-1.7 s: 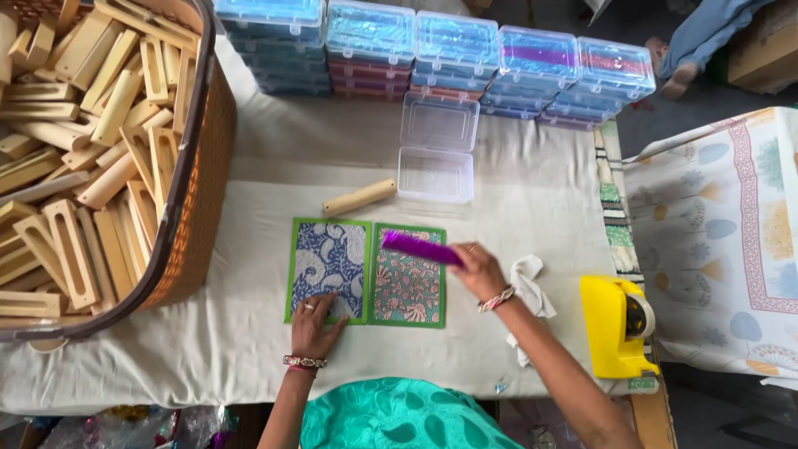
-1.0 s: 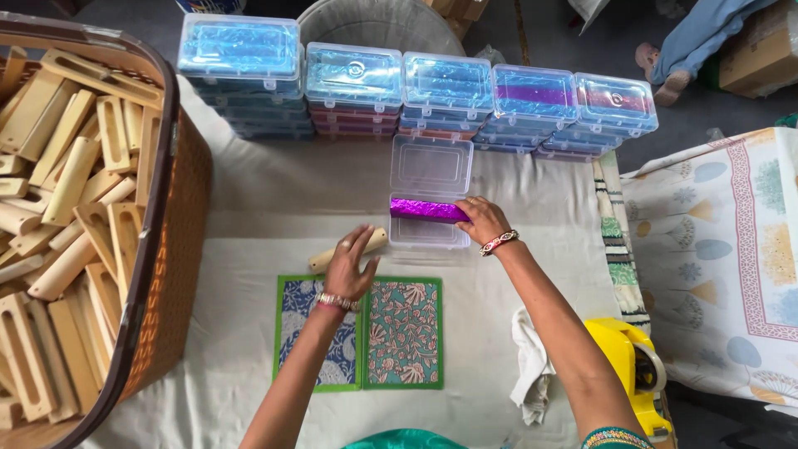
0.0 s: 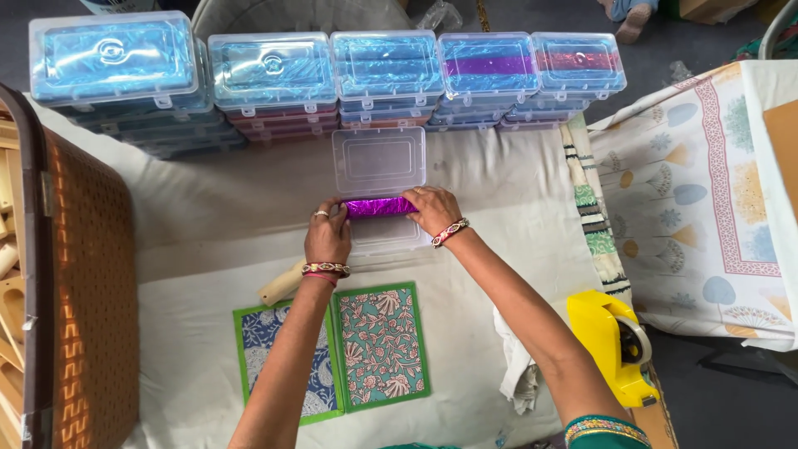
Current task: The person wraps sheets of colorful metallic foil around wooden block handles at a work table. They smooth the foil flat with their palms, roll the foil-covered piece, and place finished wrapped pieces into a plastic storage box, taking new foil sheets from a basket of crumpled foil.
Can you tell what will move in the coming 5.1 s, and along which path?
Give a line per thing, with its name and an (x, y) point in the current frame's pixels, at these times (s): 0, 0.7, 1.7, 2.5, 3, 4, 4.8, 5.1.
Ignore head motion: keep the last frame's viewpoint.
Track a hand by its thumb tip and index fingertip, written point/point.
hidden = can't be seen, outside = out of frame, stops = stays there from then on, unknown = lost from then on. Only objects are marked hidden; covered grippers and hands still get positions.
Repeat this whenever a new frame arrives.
left hand: (349, 221)/(347, 206) (345, 218)/(345, 209) (340, 223)/(338, 209) (345, 242)/(348, 224) (349, 260)/(345, 235) (299, 425)/(310, 420) (302, 427)/(311, 422) (360, 341)/(356, 310)
right hand: (408, 215)/(404, 192) (428, 211)/(428, 198) (427, 212)/(427, 198) (429, 216)/(426, 200) (430, 224)/(438, 198) (337, 226)/(330, 213) (363, 223)/(368, 207) (426, 215)/(432, 201)

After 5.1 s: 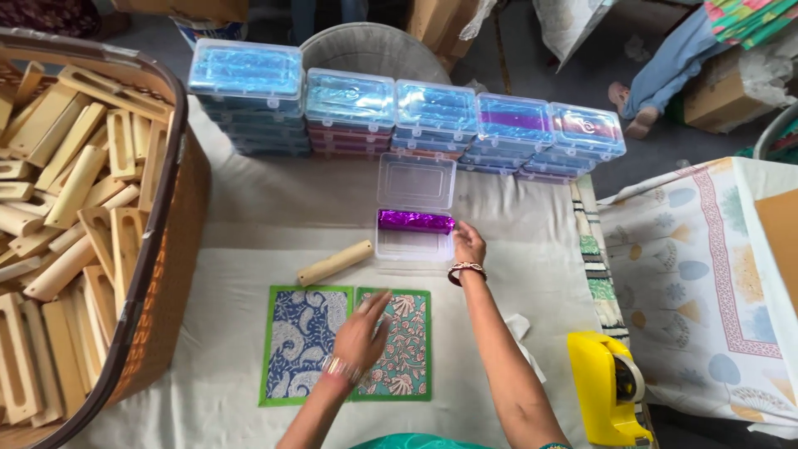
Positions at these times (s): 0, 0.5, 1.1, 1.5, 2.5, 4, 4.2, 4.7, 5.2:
slotted wooden block handle: (335, 263) (335, 263) (335, 263) (335, 263) (335, 263) (337, 248) (339, 249) (340, 287) (364, 315)
left hand: (386, 319)/(387, 292) (420, 254)/(415, 223) (418, 253)/(413, 223) (419, 252)/(414, 223) (418, 255)/(412, 224) (246, 446)/(252, 444) outside outside (292, 340)/(306, 323)
right hand: (454, 232)/(460, 221) (453, 233)/(456, 221) (455, 225)/(455, 222) (458, 223)/(458, 221) (453, 244)/(452, 224) (340, 281)/(331, 261) (331, 269)/(311, 249) (324, 319)/(314, 299) (348, 350)/(339, 325)

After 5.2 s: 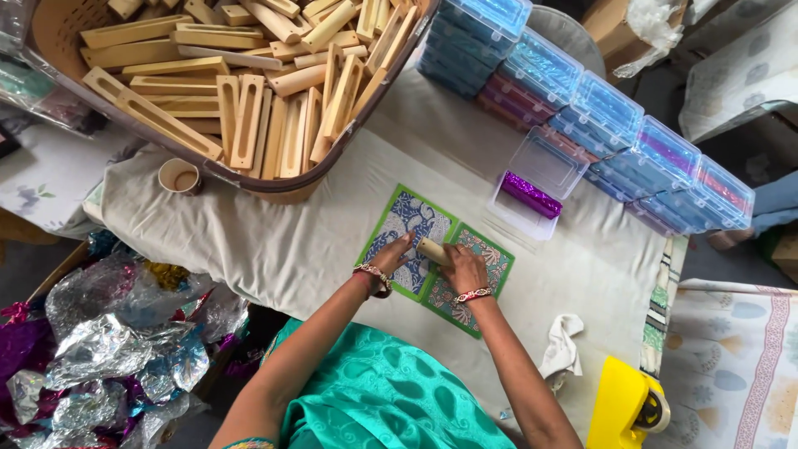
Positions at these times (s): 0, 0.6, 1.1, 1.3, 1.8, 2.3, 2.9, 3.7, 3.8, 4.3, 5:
slotted wooden block handle: (446, 257) (447, 252) (458, 257) (464, 250) stops
orange and silver foil sheet: hidden hidden hidden hidden (237, 301) (208, 298) (206, 298) (152, 308) (163, 303) (202, 305) (334, 242)
crumpled clear plastic wrap: hidden hidden hidden hidden (198, 321) (198, 321) (198, 321) (135, 332) (135, 335) (146, 307) (146, 307)
left hand: (406, 235)/(413, 231) (414, 235)/(415, 231) (296, 298)/(309, 289) (280, 316)/(292, 310) (216, 371)/(223, 366) (248, 318)/(242, 298) (194, 307)/(199, 299) (159, 339)/(130, 332) (154, 338)/(132, 336) (183, 324)/(199, 335) (319, 249)/(331, 251)
right hand: (441, 268)/(445, 245) (447, 263)/(448, 241) (447, 270)/(461, 241) (424, 286)/(432, 264) (382, 305)/(382, 288) (363, 293)/(368, 283) (359, 275)/(362, 267) (182, 299)/(186, 296) (195, 286)/(200, 289) (235, 278)/(238, 284) (333, 270)/(363, 232)

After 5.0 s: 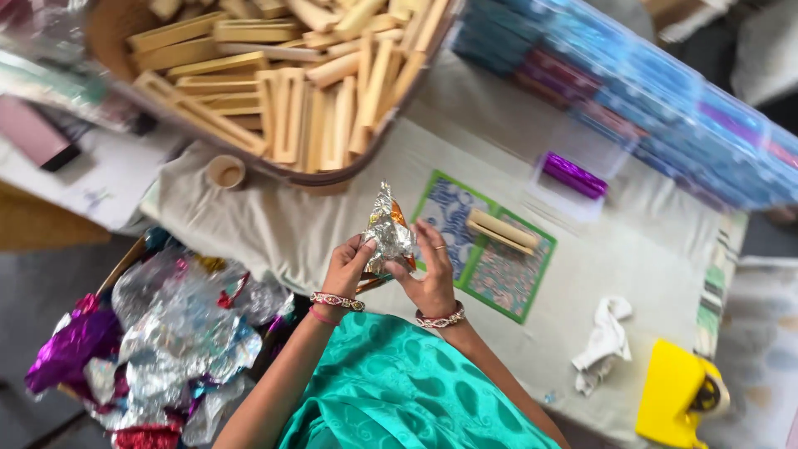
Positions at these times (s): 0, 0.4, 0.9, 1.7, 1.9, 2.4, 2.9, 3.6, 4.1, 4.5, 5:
orange and silver foil sheet: (389, 234) (462, 250) (469, 257) (460, 266) (458, 265) (460, 262) (454, 223) (404, 295) (336, 362) (291, 406) (291, 406)
crumpled clear plastic wrap: (199, 297) (199, 297) (199, 297) (199, 297) (199, 297) (199, 297) (199, 297) (199, 297) (207, 325) (196, 339) (212, 327)
left hand: (372, 243)/(383, 245) (433, 229)/(435, 238) (474, 254)/(456, 236) (460, 253)/(456, 251) (456, 256)/(450, 255) (450, 248)/(439, 258) (423, 209)/(425, 214) (395, 303)/(390, 283) (253, 350)/(243, 342) (240, 341)/(205, 349) (245, 346)/(217, 341)
right hand: (389, 262)/(418, 224) (496, 243)/(493, 242) (493, 249)/(493, 249) (480, 242)/(484, 243) (480, 241)/(483, 244) (499, 239)/(493, 251) (475, 258)/(470, 255) (410, 291)/(400, 280) (291, 329)/(297, 297) (251, 372)/(237, 365) (300, 309)/(299, 297)

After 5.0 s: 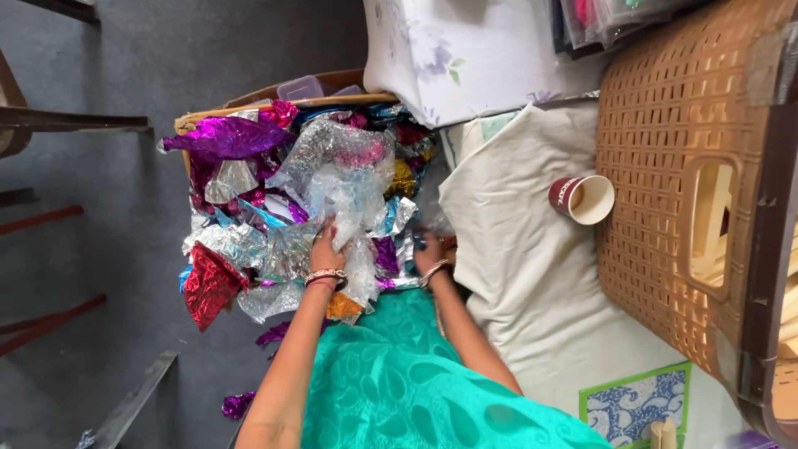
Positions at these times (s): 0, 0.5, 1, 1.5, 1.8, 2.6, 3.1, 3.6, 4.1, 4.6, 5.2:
crumpled clear plastic wrap: (343, 206) (355, 198) (350, 198) (348, 204) (347, 203) (342, 196) (342, 193) (349, 190) (331, 190) (315, 172) (315, 172)
purple and silver foil scrap: (387, 256) (387, 256) (387, 256) (387, 256) (396, 259) (405, 230) hidden hidden hidden hidden hidden
crumpled bright blue foil sheet: hidden hidden hidden hidden hidden hidden hidden hidden (390, 229) (352, 226) (321, 218)
left hand: (351, 243)/(332, 214) (372, 272)/(353, 217) (336, 258)/(340, 215) (328, 259)/(338, 219) (329, 260)/(338, 219) (336, 247)/(333, 222) (336, 247)/(332, 215) (339, 248)/(338, 215) (368, 242)/(348, 202) (336, 230)/(332, 229) (282, 223)/(289, 231)
right hand: (409, 246)/(416, 232) (376, 273)/(364, 254) (399, 247)/(412, 229) (457, 230)/(448, 223) (403, 269)/(425, 257) (413, 256)/(406, 252) (424, 261)/(428, 258) (428, 255)/(436, 253) (453, 256)/(454, 247) (426, 250)/(427, 246) (475, 251)/(464, 244)

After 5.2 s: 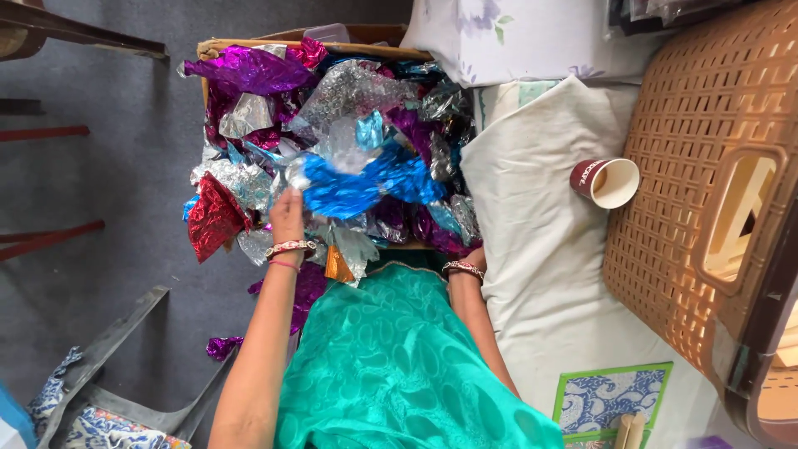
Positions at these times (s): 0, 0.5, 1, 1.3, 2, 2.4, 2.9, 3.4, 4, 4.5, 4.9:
crumpled bright blue foil sheet: (339, 188) (384, 179) (300, 185) (309, 180) (249, 180) (272, 192) (340, 202) hidden hidden hidden hidden
blue and silver foil sheet: (411, 181) (411, 181) (411, 181) (411, 181) (411, 181) (411, 181) (438, 149) (431, 151) outside outside outside
left hand: (298, 190)/(305, 199) (387, 202)/(363, 189) (274, 182)/(271, 172) (283, 185)/(283, 170) (203, 180)/(192, 156) (226, 183)/(234, 170) (322, 193)/(323, 172) (425, 249)/(441, 218) (396, 231)/(407, 211) (456, 262)/(454, 245) (613, 405)/(613, 368)
right hand: (492, 235)/(480, 227) (443, 248)/(441, 245) (459, 224)/(459, 219) (422, 207)/(442, 185) (446, 187)/(451, 182) (459, 187)/(464, 181) (421, 185)/(438, 150) (449, 149)/(442, 147) (545, 276)/(534, 260) (624, 379)/(612, 359) (662, 430)/(652, 420)

